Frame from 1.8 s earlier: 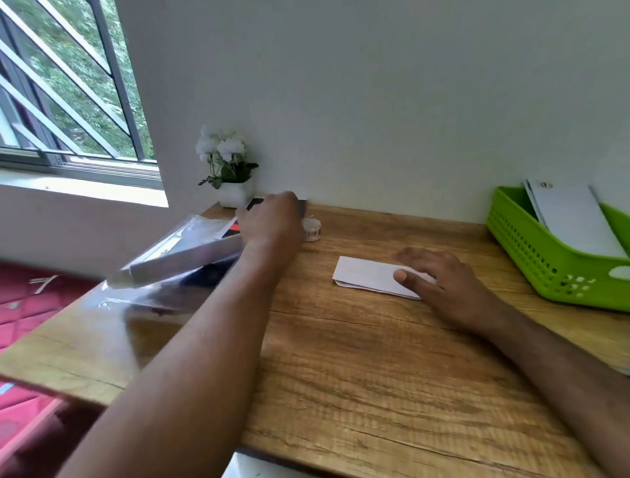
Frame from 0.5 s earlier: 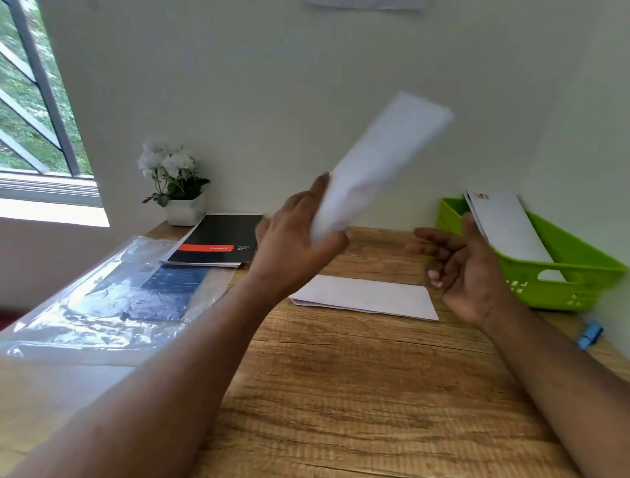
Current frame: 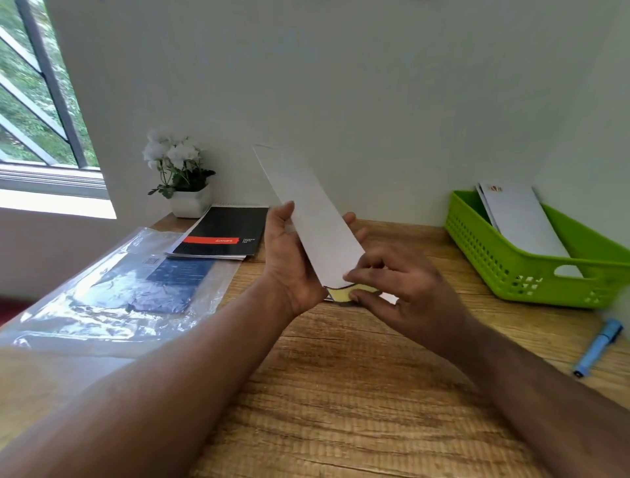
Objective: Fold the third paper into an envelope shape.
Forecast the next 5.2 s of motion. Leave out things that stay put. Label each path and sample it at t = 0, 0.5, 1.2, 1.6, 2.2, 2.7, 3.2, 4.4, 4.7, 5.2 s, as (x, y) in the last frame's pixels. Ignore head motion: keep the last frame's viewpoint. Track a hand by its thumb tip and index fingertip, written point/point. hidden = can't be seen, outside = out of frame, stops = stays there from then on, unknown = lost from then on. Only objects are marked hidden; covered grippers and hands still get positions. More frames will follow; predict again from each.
long white envelope: (315, 219) (300, 220) (315, 224) (312, 216) (320, 227) (295, 220) (297, 218) (278, 216) (271, 221) (257, 222)
folded white paper: (388, 298) (388, 298) (388, 298) (388, 298) (388, 298) (388, 298) (388, 298) (388, 298) (362, 289) (393, 236)
left hand: (297, 201)/(356, 216) (277, 196)/(336, 210) (311, 206)/(335, 208) (314, 215)/(329, 211) (333, 239)/(350, 233) (300, 200)/(333, 216) (275, 181)/(309, 191) (268, 185)/(284, 198) (253, 188)/(269, 201) (222, 190)/(260, 201)
right hand: (354, 288)/(348, 271) (341, 293)/(337, 277) (394, 248)/(390, 254) (395, 248)/(388, 250) (386, 250)/(378, 235) (356, 293)/(351, 258) (349, 312)/(344, 276) (371, 275)/(369, 234) (379, 306)/(388, 261) (425, 248)/(419, 231)

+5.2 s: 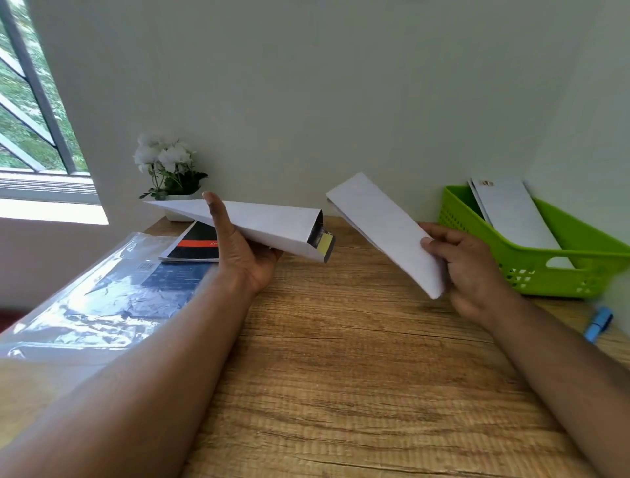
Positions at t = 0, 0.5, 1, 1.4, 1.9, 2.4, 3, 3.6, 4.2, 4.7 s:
long white envelope: (252, 222) (240, 222) (240, 217) (267, 222) (322, 235) (327, 240) (360, 258) (359, 258) (359, 266) (359, 264)
folded white paper: (389, 233) (379, 263) (366, 263) (344, 272) hidden hidden hidden hidden hidden hidden
left hand: (216, 191)/(254, 201) (201, 196)/(250, 200) (215, 193)/(256, 201) (242, 196)/(281, 208) (315, 217)/(327, 224) (326, 231)/(319, 219) (364, 288)/(362, 279) (355, 304)/(353, 297) (331, 301)/(335, 297) (353, 291)/(355, 287)
right hand: (420, 243)/(414, 226) (409, 262)/(388, 259) (394, 268)/(386, 259) (384, 310)/(364, 238) (365, 283)/(363, 231) (354, 320)/(338, 270) (366, 304)/(356, 288) (358, 306)/(352, 304) (371, 308)/(369, 307) (379, 307)/(378, 305)

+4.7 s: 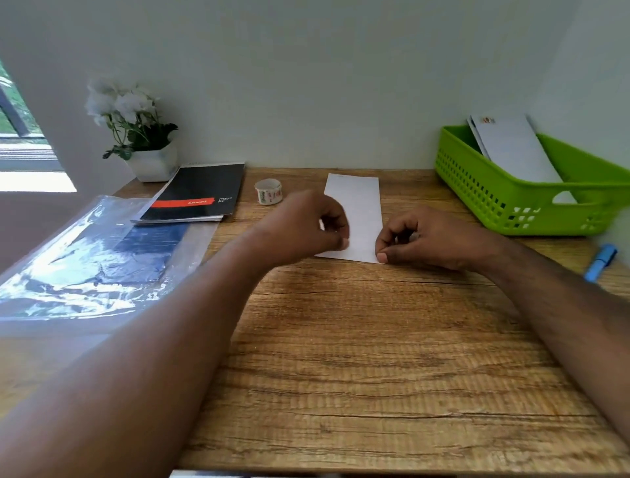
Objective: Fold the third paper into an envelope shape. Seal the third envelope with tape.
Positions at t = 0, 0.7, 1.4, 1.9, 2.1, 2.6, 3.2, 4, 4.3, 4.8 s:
long white envelope: (352, 214) (341, 214) (333, 209) (361, 167) (357, 142) (341, 237) (330, 243) stops
roll of printed tape: (269, 191) (269, 191) (269, 191) (269, 191) (269, 191) (269, 191) (272, 191) (372, 199) (373, 200) (360, 193)
left hand: (347, 243)/(349, 239) (341, 254)/(343, 247) (338, 239)/(348, 238) (339, 170)/(348, 163) (281, 139)/(279, 114) (264, 226)/(255, 193) (262, 204)/(275, 192) (381, 219)/(380, 213) (379, 221)/(378, 213) (372, 207)/(370, 204)
right hand: (375, 258)/(374, 256) (373, 262)/(371, 254) (355, 254)/(352, 246) (400, 194)/(401, 165) (422, 177)/(453, 144) (389, 229)/(387, 220) (371, 234)/(372, 223) (380, 205)/(379, 179) (382, 201)/(380, 189) (375, 203)/(372, 197)

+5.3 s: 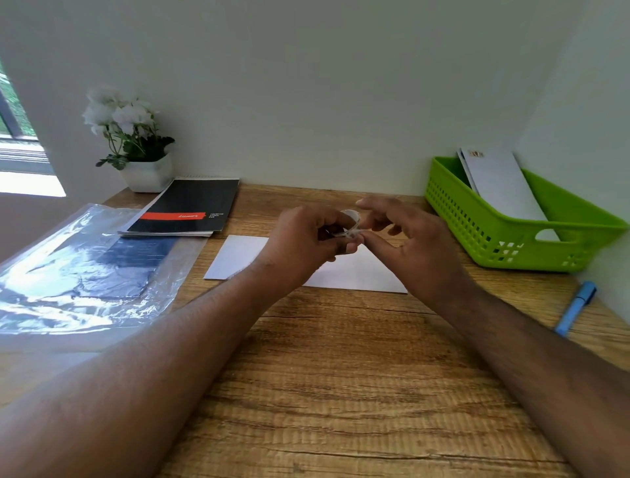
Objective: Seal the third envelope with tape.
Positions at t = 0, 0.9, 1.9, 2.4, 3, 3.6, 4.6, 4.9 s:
long white envelope: (319, 268) (319, 268) (319, 268) (319, 268) (319, 268) (319, 268) (308, 285) (311, 288)
roll of printed tape: (349, 223) (276, 222) stops
small piece of printed tape: (354, 234) (384, 224) (381, 248) (378, 250) (373, 251) (380, 258) (362, 221) (356, 209)
left hand: (355, 242)/(355, 223) (348, 237)/(352, 218) (373, 268)/(374, 234) (373, 268)/(371, 241) (372, 267)/(364, 235) (370, 266)/(374, 240) (344, 262)/(323, 242) (331, 238)/(317, 236)
right hand: (358, 233)/(358, 198) (385, 227)/(394, 209) (377, 249)/(392, 241) (375, 252)/(384, 245) (372, 248)/(371, 245) (379, 264)/(372, 250) (369, 289)/(366, 243) (365, 240)/(385, 201)

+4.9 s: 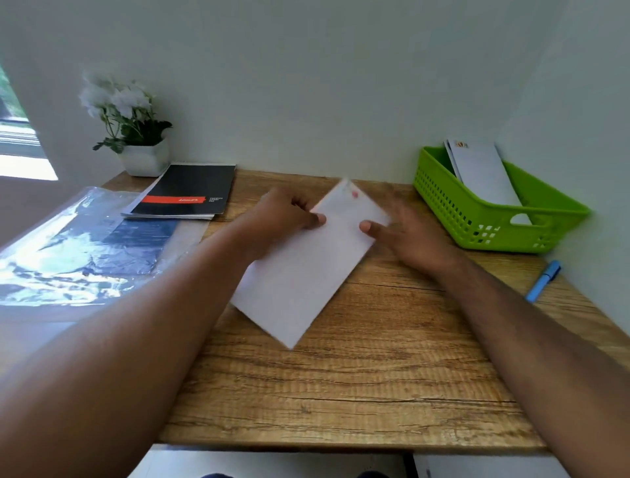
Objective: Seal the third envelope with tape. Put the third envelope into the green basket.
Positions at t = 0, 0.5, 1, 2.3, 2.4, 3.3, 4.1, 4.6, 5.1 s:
long white envelope: (310, 261) (407, 133) (535, 108) (483, 164) (483, 161) (495, 172) stops
roll of printed tape: (274, 203) (274, 203) (274, 203) (274, 203) (274, 203) (274, 203) (279, 200) (493, 239) (596, 297)
small piece of printed tape: (350, 190) (404, 26) (526, 14) (460, 145) (459, 146) (469, 145) stops
blue pen: (542, 282) (542, 282) (542, 282) (542, 282) (542, 282) (542, 282) (542, 282) (554, 281) (566, 280)
left hand: (326, 218)/(313, 216) (336, 155)/(341, 157) (448, 150)/(439, 153) (453, 168)/(437, 159) (452, 169)/(436, 158) (421, 203)/(412, 175) (246, 217)/(252, 192) (415, 245)/(415, 224) (532, 290)/(515, 283)
right hand: (358, 220)/(376, 184) (425, 135)/(432, 108) (558, 111)/(549, 83) (463, 198)/(447, 166) (466, 196)/(443, 173) (428, 176)/(418, 149) (273, 206)/(280, 206) (480, 249)/(500, 220) (596, 301)/(604, 280)

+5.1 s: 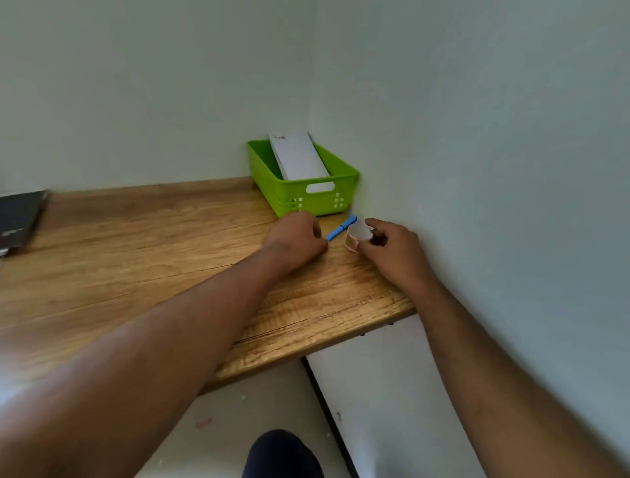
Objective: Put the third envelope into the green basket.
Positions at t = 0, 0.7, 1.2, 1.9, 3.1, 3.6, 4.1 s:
blue pen: (339, 230) (332, 231) (328, 228) (326, 232) hidden hidden hidden
black notebook with red stripe: (18, 219) (18, 219) (18, 219) (18, 219) (32, 229) stops
left hand: (326, 243)/(319, 241) (303, 237)/(301, 234) (300, 234)/(295, 233) (289, 234)/(293, 227) outside outside outside
right hand: (352, 239)/(361, 224) (351, 247)/(366, 213) (350, 249)/(365, 214) (350, 241)/(358, 215) (9, 251)/(7, 235) (2, 246)/(13, 254) outside

